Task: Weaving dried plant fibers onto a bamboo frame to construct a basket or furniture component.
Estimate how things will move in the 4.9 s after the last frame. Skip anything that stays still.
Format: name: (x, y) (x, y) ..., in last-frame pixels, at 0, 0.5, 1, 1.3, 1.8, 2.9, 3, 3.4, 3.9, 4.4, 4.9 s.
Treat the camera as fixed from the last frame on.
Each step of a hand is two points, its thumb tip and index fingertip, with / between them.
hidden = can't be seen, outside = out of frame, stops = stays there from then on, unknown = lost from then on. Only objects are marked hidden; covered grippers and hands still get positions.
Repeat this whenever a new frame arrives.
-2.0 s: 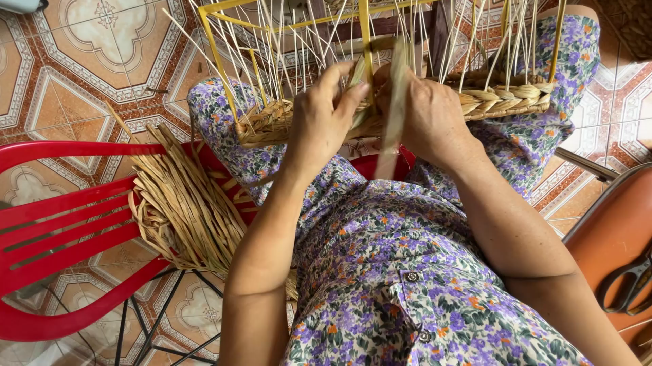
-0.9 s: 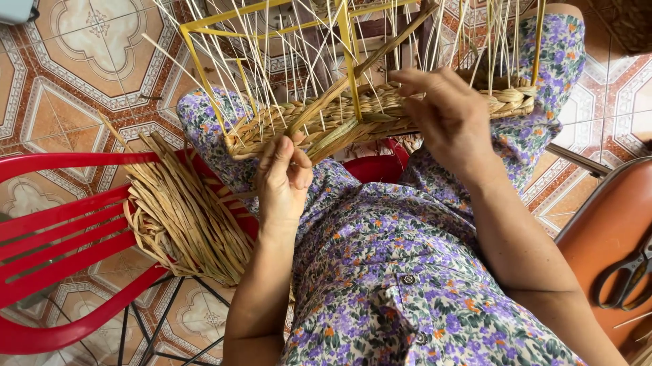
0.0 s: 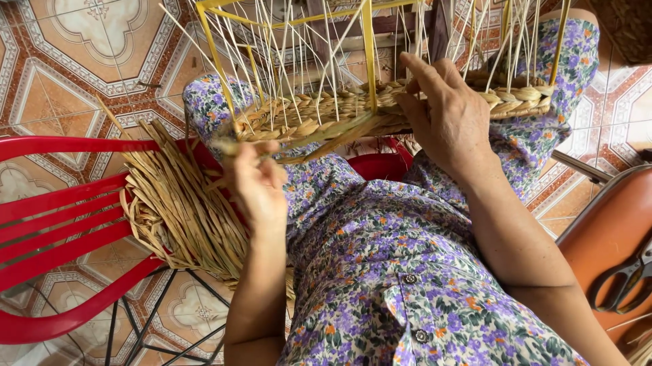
greenish dried fiber strand: (285, 142) (282, 155) (297, 155) (360, 116) (348, 127) (281, 62) (290, 47) (193, 148) (322, 134) (264, 156) (249, 161)
dried fiber strand: (326, 148) (338, 141) (274, 116) (319, 48) (239, 57) (240, 104) (240, 105) (213, 87) (329, 145) (218, 177) (343, 116)
left hand: (247, 146)/(260, 154) (321, 173)/(310, 168) (264, 147)/(255, 125) (350, 109)/(352, 120) (296, 121)/(280, 55) (335, 111)/(335, 115) (344, 95)/(353, 97) (278, 84)/(288, 31) (307, 145)/(294, 152) (175, 167)/(149, 155) (323, 135)/(320, 132)
right hand: (403, 94)/(408, 56) (388, 102)/(380, 80) (358, 110)/(359, 98) (374, 96)/(377, 90) (364, 99)/(365, 102) (358, 99)/(357, 94) (365, 99)/(366, 95) (349, 99)/(352, 97) (345, 104)/(352, 96) (347, 100)/(350, 86) (363, 101)/(354, 97)

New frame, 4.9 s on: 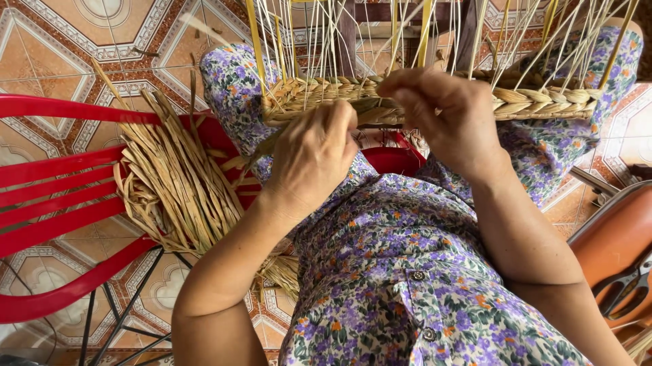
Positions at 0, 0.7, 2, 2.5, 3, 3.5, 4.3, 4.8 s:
woven basket on yellow frame: (430, 61) (428, 61) (419, 56) (410, 60) (402, 69) (389, 75) (397, 61) (404, 67)
greenish dried fiber strand: (267, 145) hidden (300, 142) (293, 141) (285, 147) (283, 147) (297, 140) (299, 141)
dried fiber strand: (367, 107) (299, 44) (280, 121) (270, 122) (263, 127) (262, 127) (276, 119) (280, 119)
long tan fiber strand: hidden hidden hidden hidden hidden hidden (141, 152) (87, 138)
left hand: (345, 125)/(346, 121) (343, 110)/(338, 128) (352, 196)/(350, 189) (352, 178)/(353, 177) (341, 203)/(344, 208) (298, 190)/(301, 197) (159, 159)/(166, 158) (83, 143)/(83, 133)
right hand: (397, 93)/(388, 88) (366, 97)/(368, 92) (349, 95)/(356, 89) (349, 92)/(357, 89) (346, 96)/(349, 93) (339, 95)/(347, 92) (359, 85)/(364, 85) (366, 83)/(360, 76)

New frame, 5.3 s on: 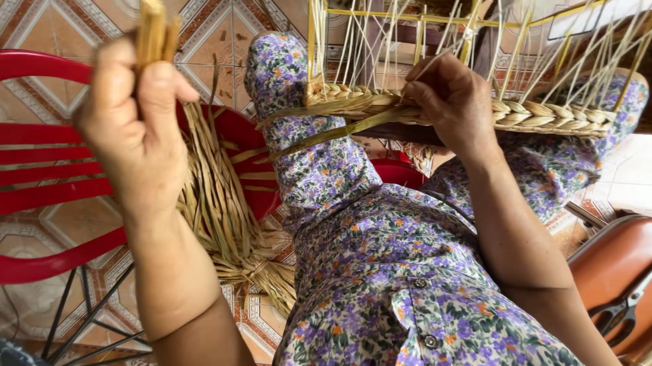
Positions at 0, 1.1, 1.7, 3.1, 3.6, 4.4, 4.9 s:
woven basket on yellow frame: (469, 71) (450, 76) (474, 77) (473, 71) (475, 72) (472, 75) (478, 75)
greenish dried fiber strand: (341, 131) (337, 131) (285, 120) (354, 99) (393, 46) (283, 105) (315, 115)
dried fiber strand: (321, 109) (319, 109) (278, 141) hidden hidden hidden hidden
long tan fiber strand: (155, 41) (71, 74) (242, 155) (331, 120) (254, 155) (251, 167) (236, 64)
left hand: (144, 69)/(157, 57) (78, 84)/(89, 71) (395, 111)/(392, 104) (353, 86)/(349, 71) (388, 50)/(387, 57) (354, 141)/(353, 109) (357, 114)/(350, 99)
right hand: (413, 83)/(415, 82) (414, 78)/(419, 80) (423, 129)/(432, 127) (380, 100)/(381, 95) (404, 89)/(405, 84) (387, 95)/(392, 84) (369, 108)/(379, 101)

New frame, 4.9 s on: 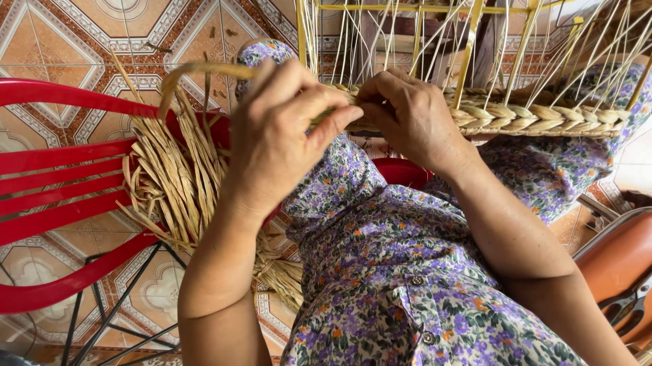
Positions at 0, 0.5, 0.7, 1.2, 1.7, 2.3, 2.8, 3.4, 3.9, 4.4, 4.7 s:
greenish dried fiber strand: (306, 115) (337, 122) (353, 122) (321, 135) (318, 136) (337, 127) (324, 136) (310, 98) (385, 42) (318, 116) (238, 111)
long tan fiber strand: (219, 69) (366, 36) (265, 34) (265, 102) (269, 97) (246, 87) (236, 134) (295, 142) (310, 147) (312, 146) (240, 179)
left hand: (347, 114)/(339, 98) (347, 42)/(353, 71) (338, 76)/(363, 54) (295, 104)/(279, 93) (303, 185)/(308, 186) (307, 106)/(321, 106) (330, 157)/(306, 140) (317, 141)/(285, 107) (338, 80)/(347, 89) (307, 121)/(302, 115) (312, 125)/(315, 119)
right hand: (360, 105)/(370, 97) (379, 93)/(386, 87) (363, 98)/(365, 95) (364, 100)/(368, 97) (365, 104)/(368, 100) (366, 105)/(370, 102) (360, 101)/(366, 93) (352, 109)/(355, 106) (368, 99)/(369, 94) (351, 101)/(352, 95) (354, 94)/(354, 83)

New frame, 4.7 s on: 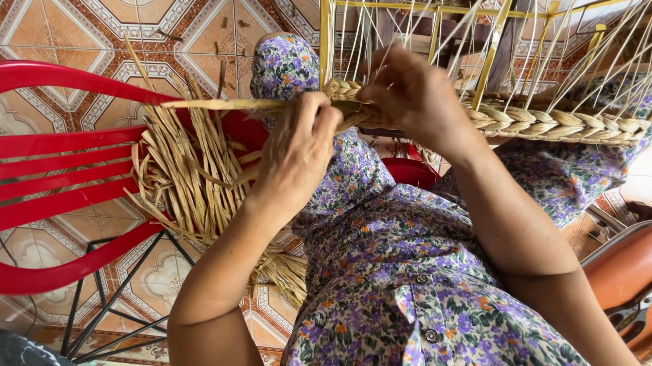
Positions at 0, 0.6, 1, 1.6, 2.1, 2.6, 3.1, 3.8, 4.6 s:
greenish dried fiber strand: (250, 105) (278, 61) (332, 118) (319, 120) (216, 124) (284, 72) (349, 33) (251, 103) (230, 54)
long tan fiber strand: (250, 175) (283, 44) (349, 33) (311, 134) (328, 111) (291, 118) (312, 130) (299, 135) (253, 108)
left hand: (324, 121)/(329, 115) (325, 102)/(320, 102) (343, 61)/(340, 76) (316, 113)/(296, 118) (314, 120)/(309, 100) (279, 92)/(267, 87) (322, 82)/(334, 78) (259, 104)/(250, 98) (301, 110)/(302, 103)
right hand: (370, 91)/(370, 79) (344, 99)/(349, 96) (363, 92)/(369, 93) (344, 91)/(351, 90) (334, 109)/(327, 89) (327, 106)/(334, 100) (344, 86)/(349, 87) (335, 59)/(332, 50) (282, 77)/(292, 68)

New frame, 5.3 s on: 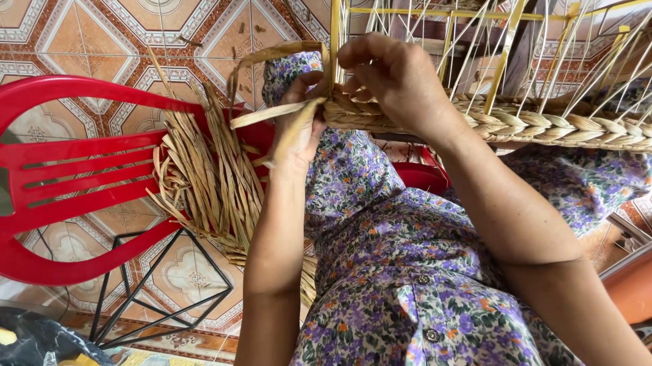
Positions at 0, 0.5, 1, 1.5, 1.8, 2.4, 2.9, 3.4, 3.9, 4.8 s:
greenish dried fiber strand: (275, 112) (278, 120) (278, 119) (284, 137) (282, 139) hidden hidden hidden hidden hidden
long tan fiber strand: (280, 51) (332, 40) (313, 57) (379, 79) (446, 124) (380, 101) (402, 65) (409, 77) (376, 106) hidden
pale dried fiber strand: (290, 137) (286, 141) (288, 137) (307, 159) (301, 158) (433, 211) (435, 189) (405, 216) (380, 156) (398, 108)
left hand: (323, 90)/(327, 81) (325, 113)/(335, 97) (351, 143)/(331, 90) (358, 145)/(346, 113) (326, 128)/(328, 101) (339, 97)/(337, 97) (346, 97)/(349, 97) (349, 102)/(349, 103) (348, 92)/(360, 90) (373, 110)/(369, 116)
right hand: (355, 66)/(343, 56) (347, 81)/(353, 50) (367, 85)/(363, 65) (404, 118)/(381, 93) (469, 139)/(457, 138) (402, 135)/(396, 104) (391, 88)/(378, 73) (342, 137)/(339, 128) (387, 130)/(405, 121) (411, 117)/(415, 107)

